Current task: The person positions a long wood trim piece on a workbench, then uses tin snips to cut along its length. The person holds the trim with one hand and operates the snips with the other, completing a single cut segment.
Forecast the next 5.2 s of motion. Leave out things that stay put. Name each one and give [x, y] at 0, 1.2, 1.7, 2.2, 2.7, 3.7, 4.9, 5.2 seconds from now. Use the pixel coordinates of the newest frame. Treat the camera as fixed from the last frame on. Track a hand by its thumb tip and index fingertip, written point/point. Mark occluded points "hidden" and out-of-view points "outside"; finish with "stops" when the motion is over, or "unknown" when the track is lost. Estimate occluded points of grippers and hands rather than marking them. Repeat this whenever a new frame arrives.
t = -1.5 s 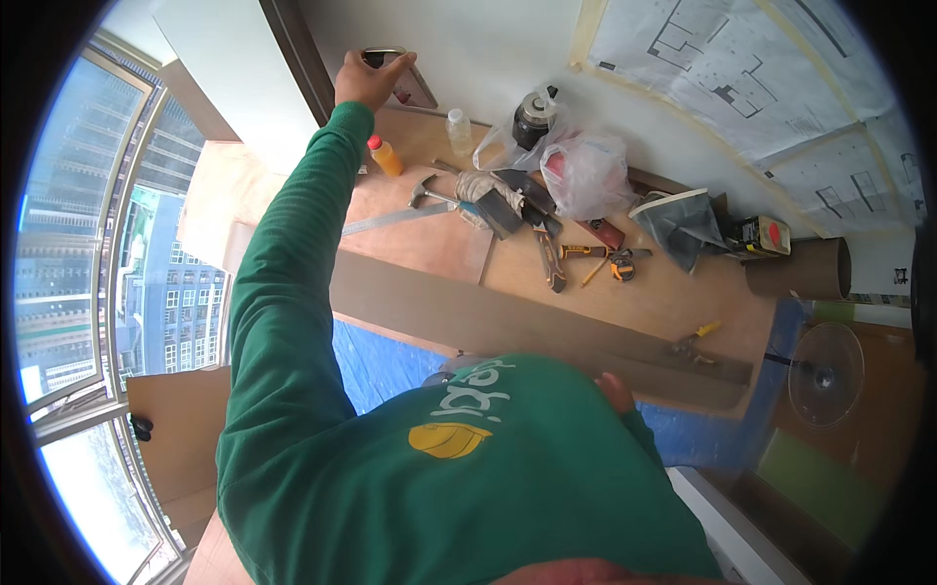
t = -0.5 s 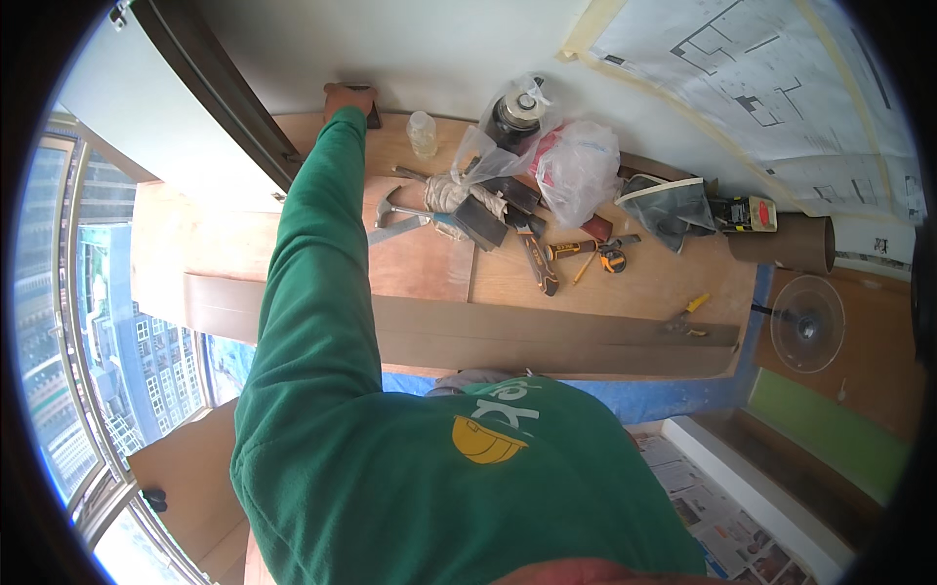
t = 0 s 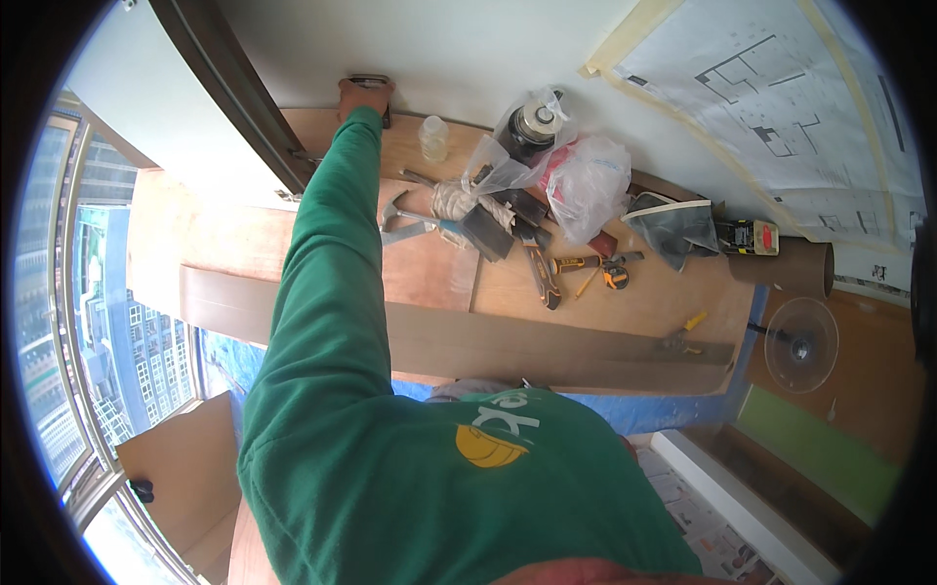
left hand: [393, 86]/[343, 87] [401, 113]/[360, 96] unknown
right hand: [603, 442]/[605, 437] [603, 440]/[608, 432] [601, 435]/[607, 429] [598, 436]/[604, 429] [589, 433]/[590, 434] [588, 445]/[587, 448] [642, 458]/[642, 455] [649, 438]/[648, 441]

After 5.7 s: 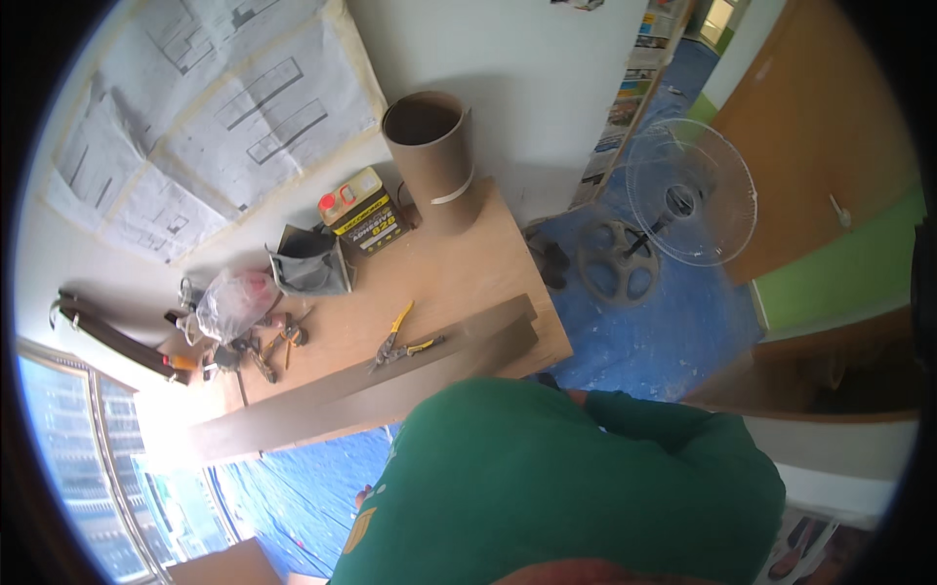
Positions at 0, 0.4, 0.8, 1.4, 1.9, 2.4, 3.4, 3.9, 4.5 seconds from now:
yellow-handled tin snips: [397, 344] [397, 344] [397, 344] [397, 344] [396, 347] [403, 342] [436, 326] [438, 295] [457, 272]
long brown wood-veneer trim strip: [351, 399] [351, 399] [351, 399] [351, 399] [304, 414] [298, 414] [300, 408] [300, 408] [305, 398]
left hand: [372, 481]/[366, 487] [416, 514]/[421, 520] [423, 510]/[427, 514] [404, 405]/[405, 407] [383, 400]/[374, 411] [393, 400]/[377, 409] [402, 433]/[410, 444] [435, 397]/[429, 361] [447, 399]/[429, 353]
right hand: [540, 404]/[538, 418] [510, 299]/[514, 300] [445, 340]/[440, 324] [450, 337]/[424, 307] [443, 345]/[408, 308] [446, 336]/[417, 306] [466, 328]/[468, 314] [478, 316]/[470, 312] [480, 297]/[481, 291]

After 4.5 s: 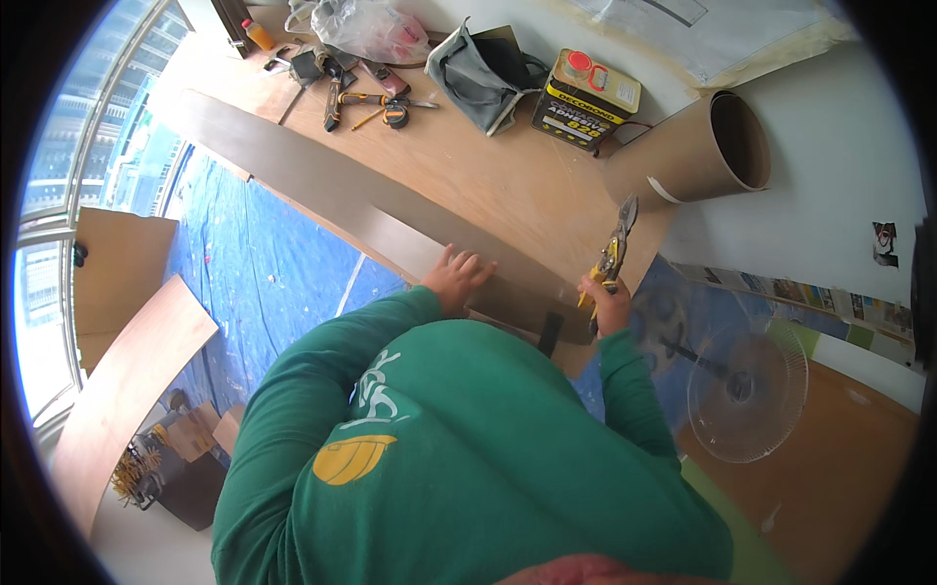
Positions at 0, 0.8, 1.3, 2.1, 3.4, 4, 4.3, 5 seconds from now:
yellow-handled tin snips: [611, 260] [586, 210] [556, 231] [451, 254] [408, 226] [444, 281] [456, 285] hidden
long brown wood-veneer trim strip: [351, 199] [309, 184] [303, 168] [339, 180] [275, 160] [221, 135] [226, 130] [230, 131]
left hand: [464, 311]/[495, 263] [335, 232]/[329, 202] [285, 221]/[291, 219] [324, 241]/[310, 252] [291, 217]/[274, 218] [272, 185]/[272, 190] [278, 182]/[279, 187] [282, 182]/[283, 188]
right hand: [588, 281]/[591, 275] [577, 238]/[575, 231] [552, 251]/[554, 245] [476, 288]/[495, 284] [446, 265]/[460, 271] [460, 326]/[480, 337] [474, 356]/[491, 366] [476, 358]/[490, 367]

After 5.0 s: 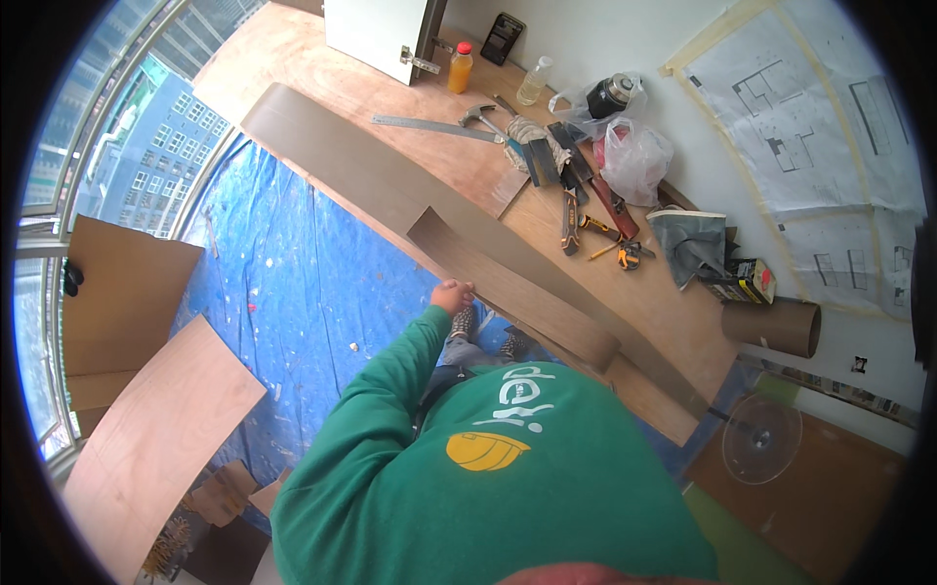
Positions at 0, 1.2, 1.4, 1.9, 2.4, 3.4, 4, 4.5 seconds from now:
yellow-handled tin snips: hidden [601, 394] [597, 396] [597, 396] [596, 393] [589, 405] [573, 418] [570, 419]
long brown wood-veneer trim strip: [441, 212] [451, 220] [449, 219] [450, 219] [450, 216] [460, 234] [499, 264] [495, 267]
left hand: [471, 282]/[469, 288] [469, 280]/[467, 286] [468, 279]/[465, 286] [468, 277]/[466, 284] [467, 274]/[465, 280] [466, 272]/[465, 276] [585, 327]/[588, 319] [509, 325]/[493, 332]
right hand: [608, 437]/[615, 442] [594, 441]/[600, 447] [590, 442]/[597, 448] [590, 440]/[597, 448] [589, 438]/[596, 446] [580, 435]/[588, 442] [565, 441]/[572, 452] [563, 439]/[568, 450]

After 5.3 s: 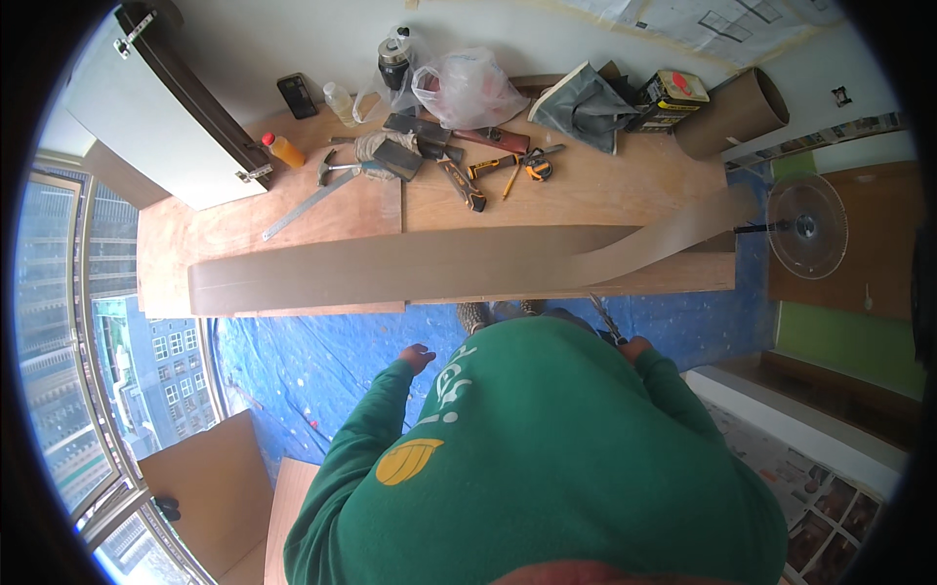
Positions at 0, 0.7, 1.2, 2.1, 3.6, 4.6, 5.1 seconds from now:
yellow-handled tin snips: [611, 326] [609, 327] [608, 327] [610, 329] [606, 326] [611, 253] [609, 212]
left hand: [435, 356]/[427, 349] [430, 341]/[424, 341] [424, 355]/[417, 348] [425, 355]/[418, 350] [421, 348]/[416, 348] [432, 356]/[427, 358] [448, 398]/[438, 396]
right hand: [610, 352]/[627, 353] [612, 351]/[626, 352] [613, 345]/[626, 353] [613, 353]/[627, 355] [606, 345]/[623, 355] [612, 275]/[631, 257] [610, 239]/[625, 198]

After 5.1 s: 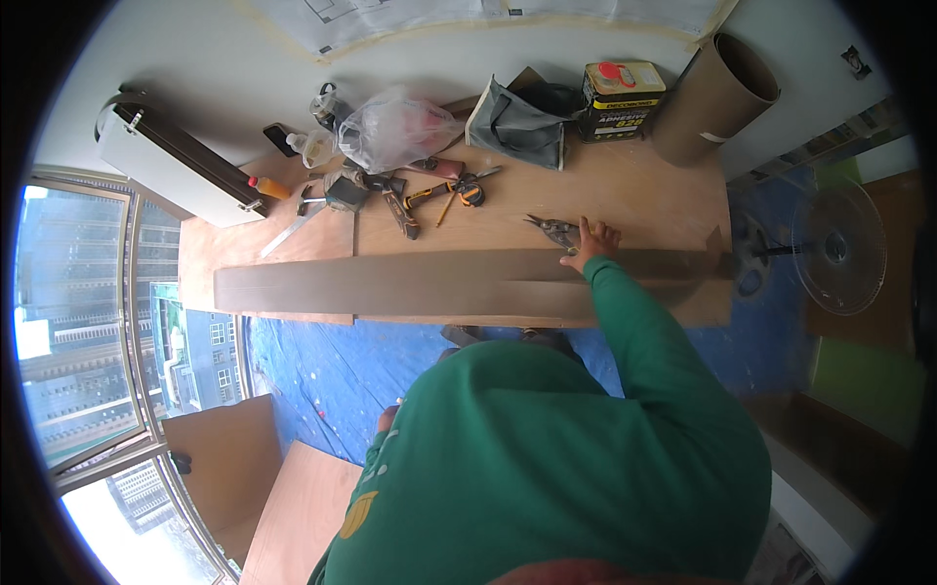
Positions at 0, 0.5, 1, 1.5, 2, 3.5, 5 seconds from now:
left hand: [407, 406]/[403, 403] [403, 402]/[400, 402] [420, 385]/[417, 387] [419, 367]/[417, 369] [423, 371]/[421, 373] stops
right hand: [563, 263]/[585, 217] [562, 267]/[579, 217] [566, 267]/[571, 245] [555, 334]/[565, 343] [563, 344]/[568, 348] [596, 346]/[601, 340] [596, 337]/[605, 340]

